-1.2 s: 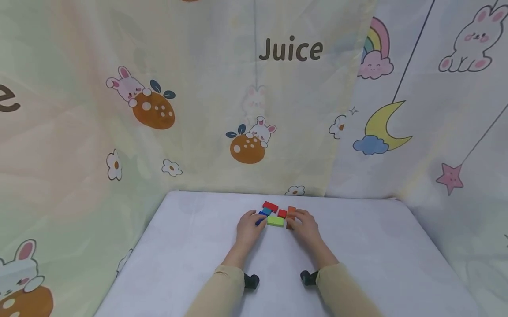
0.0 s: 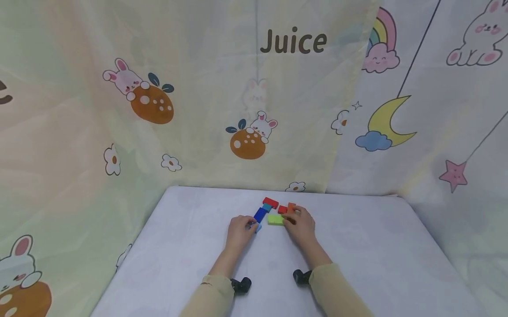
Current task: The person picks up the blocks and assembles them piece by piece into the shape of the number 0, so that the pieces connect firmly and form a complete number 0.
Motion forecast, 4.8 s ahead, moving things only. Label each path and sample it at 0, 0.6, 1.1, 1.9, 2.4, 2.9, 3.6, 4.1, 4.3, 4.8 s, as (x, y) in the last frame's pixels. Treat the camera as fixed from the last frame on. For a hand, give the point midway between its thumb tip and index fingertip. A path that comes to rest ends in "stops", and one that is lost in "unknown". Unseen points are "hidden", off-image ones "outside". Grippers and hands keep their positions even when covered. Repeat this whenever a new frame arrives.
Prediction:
lime green rectangular block: (275, 219) (278, 231) (276, 242) stops
light blue square block: (258, 227) (259, 230) (262, 235) (264, 239) stops
left hand: (258, 225) (259, 228) (263, 234) (264, 237) (265, 238) (264, 239) (265, 240) (268, 243) stops
right hand: (286, 218) (288, 230) (286, 241) (286, 246) stops

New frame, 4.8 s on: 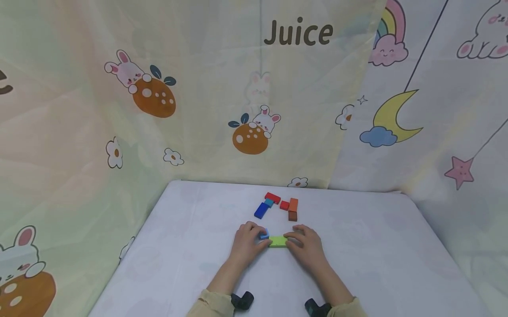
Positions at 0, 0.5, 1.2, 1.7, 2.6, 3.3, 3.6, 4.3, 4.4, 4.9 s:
brown square block: (293, 216) (293, 216) (293, 215) (293, 217) (293, 225) (290, 231) stops
right hand: (288, 241) (290, 235) (299, 211) (298, 215) (297, 222) (293, 229) stops

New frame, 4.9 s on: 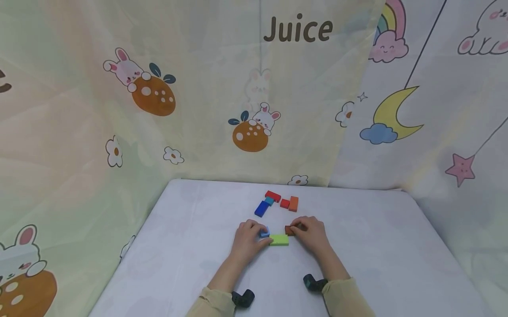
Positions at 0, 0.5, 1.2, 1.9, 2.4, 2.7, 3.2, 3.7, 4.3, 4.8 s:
orange rectangular block: (294, 203) (294, 203) (294, 203) (294, 203) (293, 203) (293, 203) (293, 205) (292, 211) (291, 217) (290, 217)
right hand: (292, 228) (293, 229) (294, 229) (305, 209) (300, 198) (298, 200) (297, 202) (296, 208) (294, 215) (294, 216)

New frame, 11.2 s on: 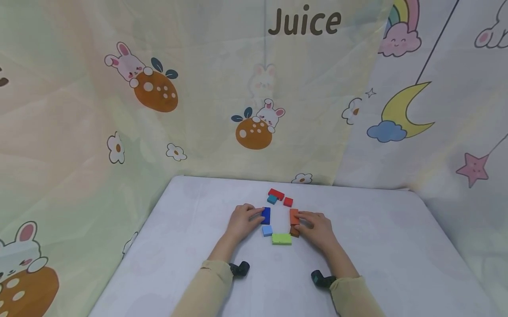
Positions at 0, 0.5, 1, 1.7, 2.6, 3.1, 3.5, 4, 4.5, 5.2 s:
right hand: (297, 222) (297, 222) (297, 222) (297, 221) (298, 221) (304, 208) (301, 198) (293, 200) stops

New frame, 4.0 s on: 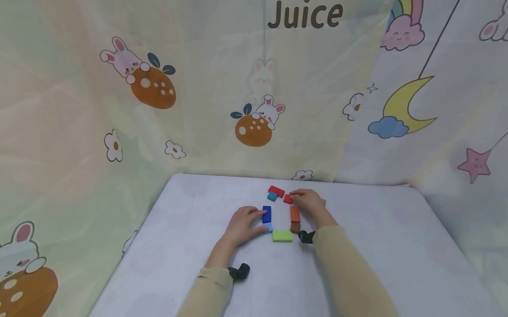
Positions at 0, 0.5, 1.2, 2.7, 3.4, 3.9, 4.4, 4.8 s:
right hand: (293, 198) (295, 197) (297, 197) (299, 199) (299, 198) (299, 203) stops

